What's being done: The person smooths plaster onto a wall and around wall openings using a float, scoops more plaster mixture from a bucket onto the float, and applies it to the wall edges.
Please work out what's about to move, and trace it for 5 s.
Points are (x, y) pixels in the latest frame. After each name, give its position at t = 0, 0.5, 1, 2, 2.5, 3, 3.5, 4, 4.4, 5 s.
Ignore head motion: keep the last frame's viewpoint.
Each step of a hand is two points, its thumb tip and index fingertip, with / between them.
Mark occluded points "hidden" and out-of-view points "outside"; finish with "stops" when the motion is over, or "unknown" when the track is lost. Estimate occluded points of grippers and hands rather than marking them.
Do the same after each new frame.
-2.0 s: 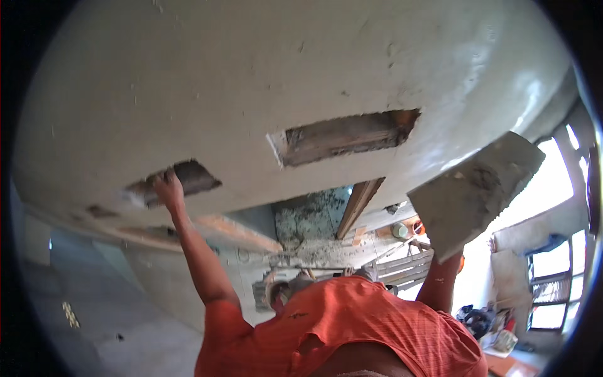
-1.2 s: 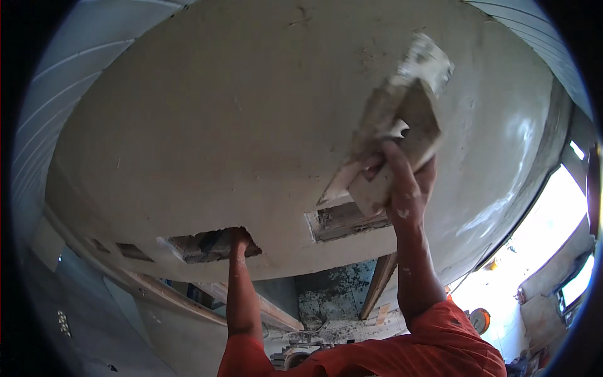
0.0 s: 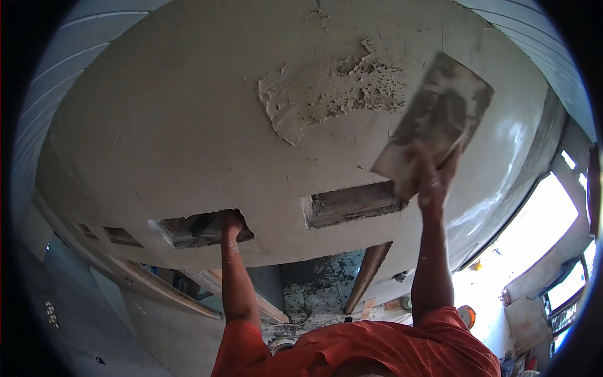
rectangular plastering float: (434, 123) (358, 85) (466, 129) (459, 153) (301, 202) (389, 39) (445, 117) (271, 146) (433, 114) (434, 144)
left hand: (239, 219)/(235, 218) (239, 224)/(235, 223) (231, 225)/(226, 223) (232, 220)/(229, 219) (242, 219)/(239, 219) (242, 221)/(238, 220) (238, 218)/(234, 217) (242, 216)/(238, 214) (238, 215)/(234, 212) (225, 219)/(222, 215)
right hand: (416, 146)/(438, 129) (345, 127)/(372, 93) (457, 140)/(468, 128) (460, 150)/(465, 147) (318, 209)/(317, 187) (410, 60)/(405, 38) (443, 120)/(461, 107) (282, 156)/(272, 120) (433, 132)/(453, 116) (415, 170)/(426, 154)

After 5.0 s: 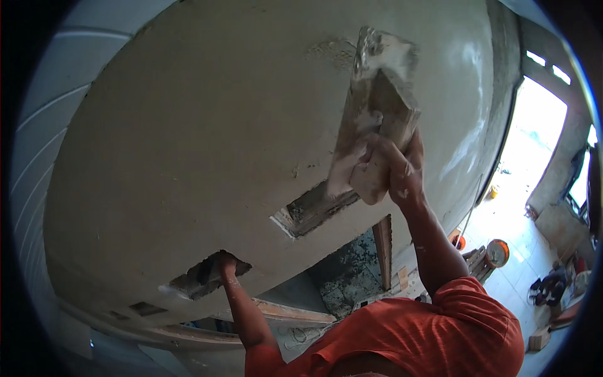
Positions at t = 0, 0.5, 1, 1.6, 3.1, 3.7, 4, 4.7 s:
rectangular plastering float: (374, 113) (320, 78) (448, 128) (330, 120) (296, 184) (258, 205) (279, 172) (450, 121)
left hand: (229, 256)/(225, 254) (229, 259)/(226, 256) (226, 256)/(223, 253) (227, 264)/(223, 263) (239, 250)/(238, 249) (239, 250)/(235, 244) (236, 255)/(233, 249) (233, 257)/(224, 251)
right hand: (362, 151)/(372, 127) (315, 126)/(331, 90) (435, 130)/(438, 124) (356, 144)/(353, 119) (308, 209)/(308, 190) (270, 248)/(272, 217) (278, 219)/(289, 190) (446, 135)/(445, 130)

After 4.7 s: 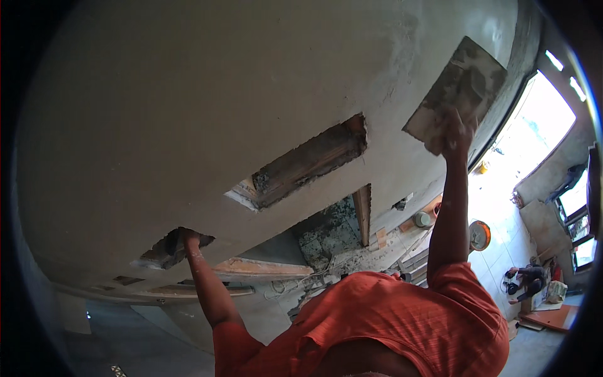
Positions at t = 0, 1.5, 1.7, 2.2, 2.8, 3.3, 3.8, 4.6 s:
rectangular plastering float: (457, 96) (294, 116) (215, 209) (324, 73) (330, 45) (412, 65) (222, 186) (392, 12)
right hand: (449, 111)/(449, 105) (304, 152)/(321, 132) (228, 234)/(226, 211) (333, 113)/(341, 81) (343, 83)/(364, 53) (417, 75)/(420, 66) (251, 193)/(230, 154) (394, 23)/(400, 8)

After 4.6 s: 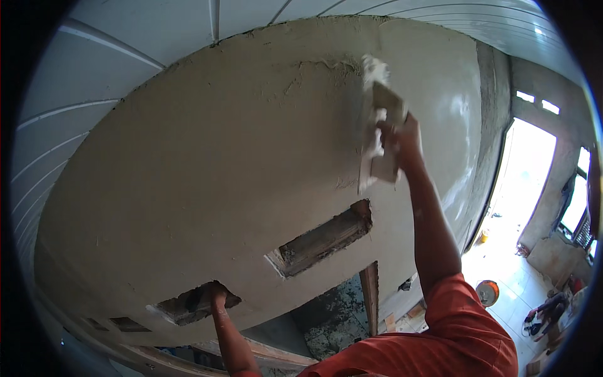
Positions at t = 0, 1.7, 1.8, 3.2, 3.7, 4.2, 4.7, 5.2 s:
rectangular plastering float: (376, 124) (417, 98) (424, 107) (360, 150) (401, 201) (393, 83) (408, 143) (428, 179)
left hand: (225, 285)/(221, 282) (215, 288)/(209, 285) (215, 288)/(209, 285) (211, 290)/(206, 287) (208, 293)/(203, 290) (210, 297)/(205, 295) stops
right hand: (377, 132)/(381, 120) (416, 102)/(432, 92) (424, 106)/(440, 98) (367, 169)/(372, 156) (400, 215)/(406, 206) (402, 94)/(408, 80) (409, 150)/(419, 137) (425, 192)/(435, 186)

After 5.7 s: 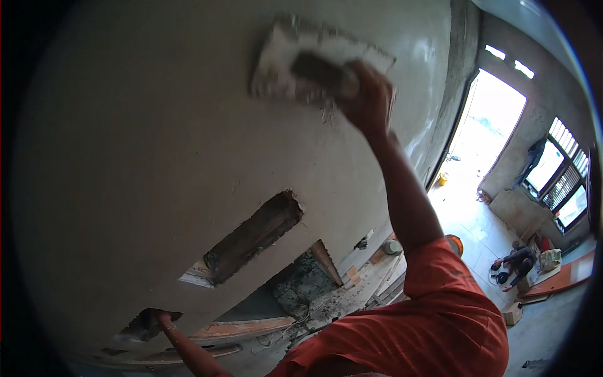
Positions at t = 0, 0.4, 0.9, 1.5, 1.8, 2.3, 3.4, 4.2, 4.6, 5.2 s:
rectangular plastering float: (322, 68) (413, 4) (284, 19) (297, 17) (112, 199) (368, 139) (338, 175) (175, 317) (56, 120) (310, 24)
left hand: (164, 300)/(161, 298) (166, 292)/(162, 292) (169, 287)/(166, 286) (164, 289)/(160, 289) (172, 280)/(165, 275) (163, 281)/(152, 274) (168, 284)/(164, 280) (175, 287)/(172, 285) (179, 283)/(177, 283) (180, 272)/(178, 272)
right hand: (338, 88)/(346, 66) (401, 12)/(426, 3) (289, 12)/outside (310, 16)/(303, 3) (133, 230)/(115, 181) (371, 141)/(382, 130) (343, 178)/(351, 168) (194, 318)/(169, 294) (78, 104)/(52, 103) (312, 29)/(330, 5)

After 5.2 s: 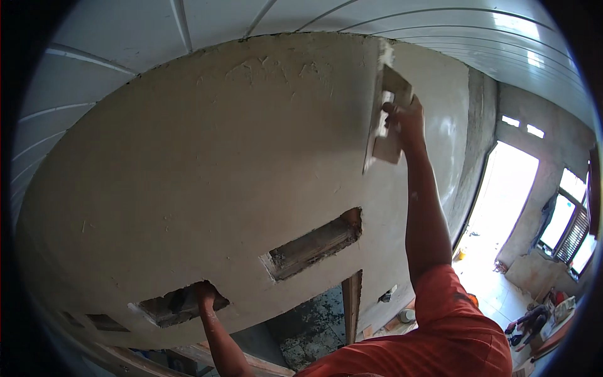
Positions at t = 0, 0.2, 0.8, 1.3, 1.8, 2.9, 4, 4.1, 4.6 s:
rectangular plastering float: (384, 107) (381, 95) (194, 136) (144, 172) (165, 146) (356, 71) (136, 247) (152, 233) (410, 115)
left hand: (209, 286)/(207, 286) (204, 292)/(201, 293) (217, 287)/(215, 288) (221, 282)/(222, 283) (230, 279)/(230, 281) (212, 296)/(210, 298) (217, 284)/(215, 288) (216, 288)/(214, 289) (199, 297)/(195, 297)
right hand: (386, 109)/(394, 97) (384, 94)/(388, 88) (202, 145)/(218, 101) (175, 174)/(148, 140) (189, 151)/(165, 127) (375, 77)/(367, 49) (156, 253)/(138, 210) (181, 243)/(164, 193) (412, 113)/(417, 106)

